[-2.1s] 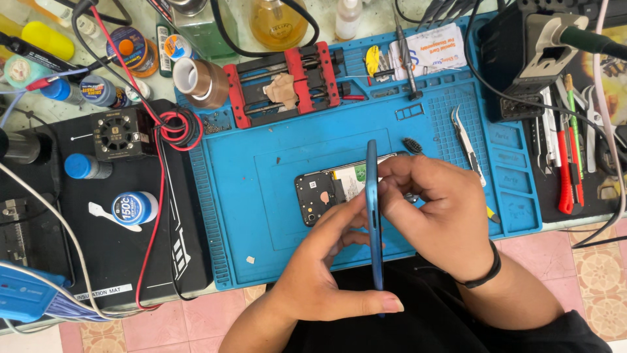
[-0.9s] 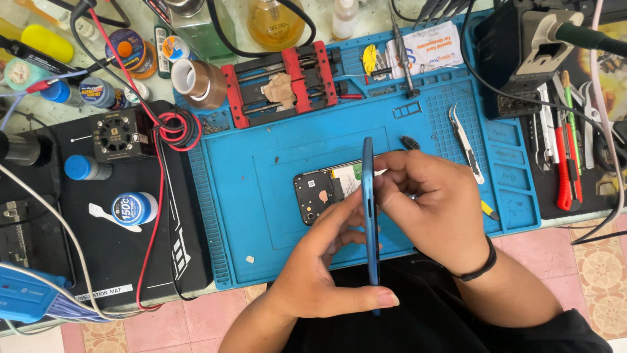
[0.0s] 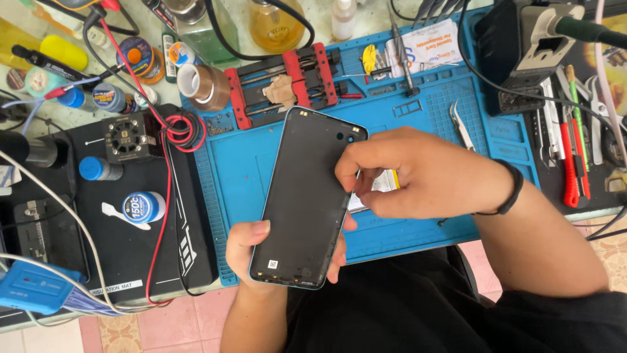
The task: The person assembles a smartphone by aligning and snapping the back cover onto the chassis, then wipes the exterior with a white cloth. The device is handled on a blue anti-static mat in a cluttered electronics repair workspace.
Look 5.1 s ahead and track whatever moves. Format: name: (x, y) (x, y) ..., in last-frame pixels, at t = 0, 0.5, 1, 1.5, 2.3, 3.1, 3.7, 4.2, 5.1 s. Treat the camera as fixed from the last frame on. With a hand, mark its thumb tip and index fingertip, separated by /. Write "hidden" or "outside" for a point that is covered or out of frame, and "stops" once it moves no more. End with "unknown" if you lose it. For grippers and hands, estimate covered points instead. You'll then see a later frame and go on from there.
blue phone back cover: (306, 198) (306, 200) (362, 216) (366, 208) (302, 205) (286, 200) (316, 198) (335, 191) (348, 209)
smartphone chassis with black screen: (364, 189) (364, 189) (364, 189) (364, 189) (364, 189) (362, 175) (417, 147) (378, 169) (381, 180)
left hand: (261, 224)/(334, 192) (255, 227)/(331, 199) (363, 275)/(345, 181) (379, 254)/(357, 176) (324, 247)/(297, 176) (306, 234)/(279, 173) (334, 237)/(309, 171) (351, 244)/(331, 166) (360, 282)/(350, 184)
right hand: (368, 203)/(352, 189) (366, 213)/(356, 197) (386, 171)/(379, 123) (375, 171)/(366, 132) (371, 190)/(364, 145) (367, 210)/(377, 152) (439, 145)/(388, 141) (380, 189)/(383, 145) (399, 184)/(372, 162)

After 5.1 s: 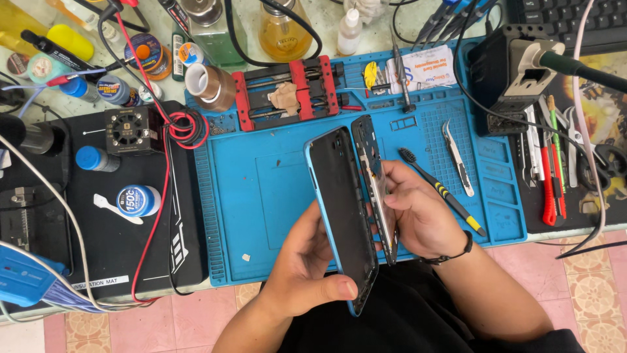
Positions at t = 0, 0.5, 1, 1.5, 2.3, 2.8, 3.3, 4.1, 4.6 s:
blue phone back cover: (342, 216) (334, 205) (345, 225) (346, 228) (351, 202) (351, 205) (343, 200) (347, 189) (348, 192)
smartphone chassis with black screen: (375, 189) (384, 182) (385, 203) (385, 198) (372, 195) (356, 202) (348, 200) (350, 188) (351, 194)
left hand: (351, 288)/(344, 192) (348, 267)/(331, 181) (349, 297)/(355, 202) (358, 310)/(349, 200) (371, 260)/(340, 181) (379, 270)/(347, 185) (367, 254)/(338, 174) (367, 250)/(342, 179) (341, 214)/(339, 183)
right hand: (391, 195)/(365, 173) (399, 196)/(395, 162) (393, 185)/(368, 184) (399, 193)/(379, 180) (388, 222)/(379, 182) (370, 242)/(362, 196) (369, 230)/(357, 192) (366, 232)/(357, 190) (381, 172)/(379, 137)

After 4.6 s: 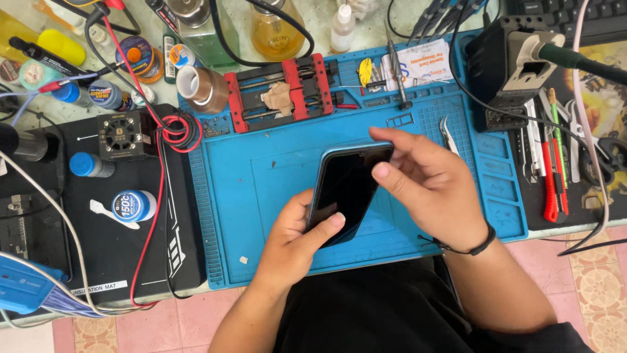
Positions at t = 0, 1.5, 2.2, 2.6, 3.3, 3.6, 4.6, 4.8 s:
blue phone back cover: (346, 191) (344, 175) (344, 189) (365, 192) (381, 188) (371, 189) (335, 177) (344, 194)
smartphone chassis with black screen: (348, 193) (344, 178) (345, 193) (365, 194) (381, 193) (371, 192) (335, 184) (344, 196)
left hand: (339, 214)/(337, 181) (345, 185)/(310, 140) (336, 199)/(327, 181) (347, 207)/(336, 188) (359, 203)/(365, 177) (355, 202)/(359, 177) (316, 183)/(312, 156) (332, 211)/(323, 185)
right hand: (378, 171)/(376, 135) (367, 192)/(371, 172) (366, 196)/(372, 181) (391, 203)/(401, 181) (381, 200)/(396, 176) (375, 199)/(392, 178) (353, 198)/(361, 175) (360, 205)/(368, 186)

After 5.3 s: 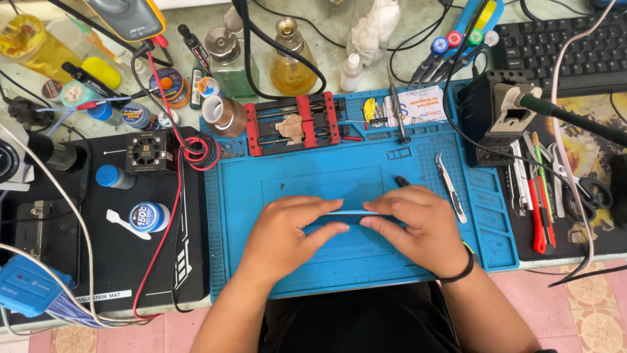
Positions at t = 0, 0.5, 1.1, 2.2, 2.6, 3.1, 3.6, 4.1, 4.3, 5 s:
blue phone back cover: (351, 213) (358, 210) (367, 200) (341, 207) (341, 206) (342, 211) (301, 169) (316, 179) (330, 176) (356, 197)
smartphone chassis with black screen: (351, 218) (357, 216) (367, 202) (340, 212) (340, 212) (342, 213) (301, 169) (316, 179) (330, 178) (356, 200)
small SIM card tray: (399, 153) (399, 153) (399, 153) (399, 153) (399, 153) (399, 153) (399, 153) (397, 159) (398, 159) (386, 194)
left hand: (343, 230)/(337, 207) (339, 224)/(335, 206) (356, 204)/(355, 184) (333, 209)/(328, 191) (333, 209)/(330, 189) (322, 198)/(309, 169) (294, 170)/(300, 157) (323, 193)/(319, 163) (329, 198)/(325, 173) (334, 208)/(352, 191)
right hand: (366, 226)/(370, 210) (389, 223)/(399, 200) (371, 217)/(379, 198) (366, 220)/(369, 200) (367, 224)/(363, 198) (364, 218)/(371, 186) (414, 166)/(412, 157) (401, 161)/(399, 155) (400, 161)/(399, 157) (400, 201)/(392, 189)

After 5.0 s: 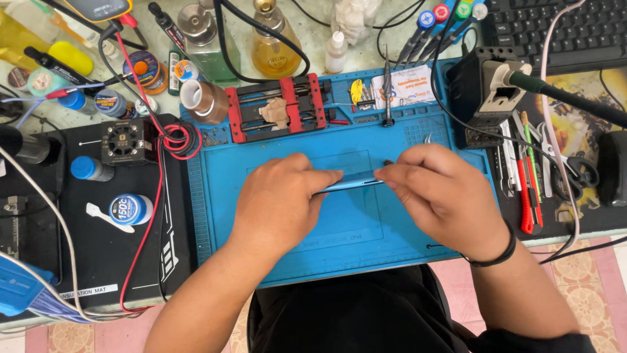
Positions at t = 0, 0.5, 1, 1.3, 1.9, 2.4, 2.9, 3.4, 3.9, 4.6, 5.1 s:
blue phone back cover: (345, 183) (347, 190) (342, 180) (337, 182) (333, 180) (323, 187) (316, 190) (317, 196) stops
smartphone chassis with black screen: (345, 186) (347, 192) (342, 183) (337, 184) (333, 183) (323, 191) (316, 190) (317, 196) stops
white cloth wipe: (355, 16) (355, 16) (355, 16) (355, 16) (355, 16) (355, 16) (355, 16) (353, 4) (353, 60) (352, 178) (390, 178)
left hand: (323, 195)/(342, 177) (326, 199)/(342, 182) (329, 199)/(324, 182) (325, 198)/(323, 181) (328, 200)/(326, 185) (326, 197)/(321, 179) (326, 181)/(319, 160) (329, 182)/(319, 161) (329, 178)/(314, 155) (350, 186)/(343, 143) (351, 181)/(347, 156)
right hand: (389, 186)/(381, 174) (384, 202)/(367, 186) (377, 184)/(380, 152) (375, 183)/(379, 173) (376, 194)/(373, 171) (379, 156)/(378, 138) outside/(390, 1) outside/(404, 1) unknown

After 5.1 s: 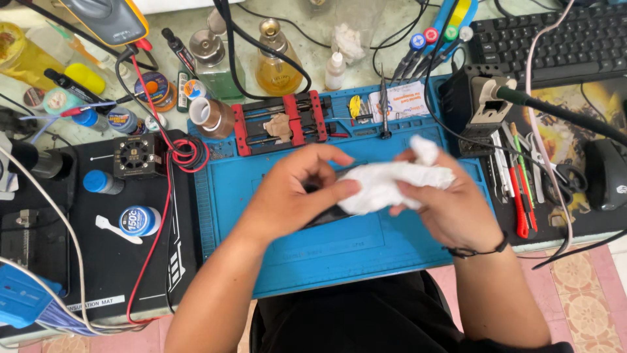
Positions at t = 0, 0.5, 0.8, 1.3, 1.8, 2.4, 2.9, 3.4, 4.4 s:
white cloth wipe: (390, 184) (355, 188) (370, 195) (337, 191) (326, 176) (309, 163) (292, 166) (301, 167) (311, 170)
small torn piece of white wipe: hidden hidden hidden hidden hidden (438, 175) (411, 70) (359, 15) (359, 15)
left hand: (352, 190)/(347, 167) (323, 189)/(314, 165) (352, 211)/(350, 169) (330, 177)/(332, 162) (301, 182)/(303, 151) (217, 124)/(234, 125) (228, 129)/(246, 129) (258, 141)/(272, 137) (285, 147)/(301, 140)
right hand: (402, 183)/(399, 162) (362, 226)/(358, 201) (405, 185)/(387, 170) (404, 207)/(387, 167) (402, 196)/(402, 192) (470, 165)/(473, 171) (446, 83)/(448, 76) (323, 145)/(312, 83) (567, 112)/(574, 84)

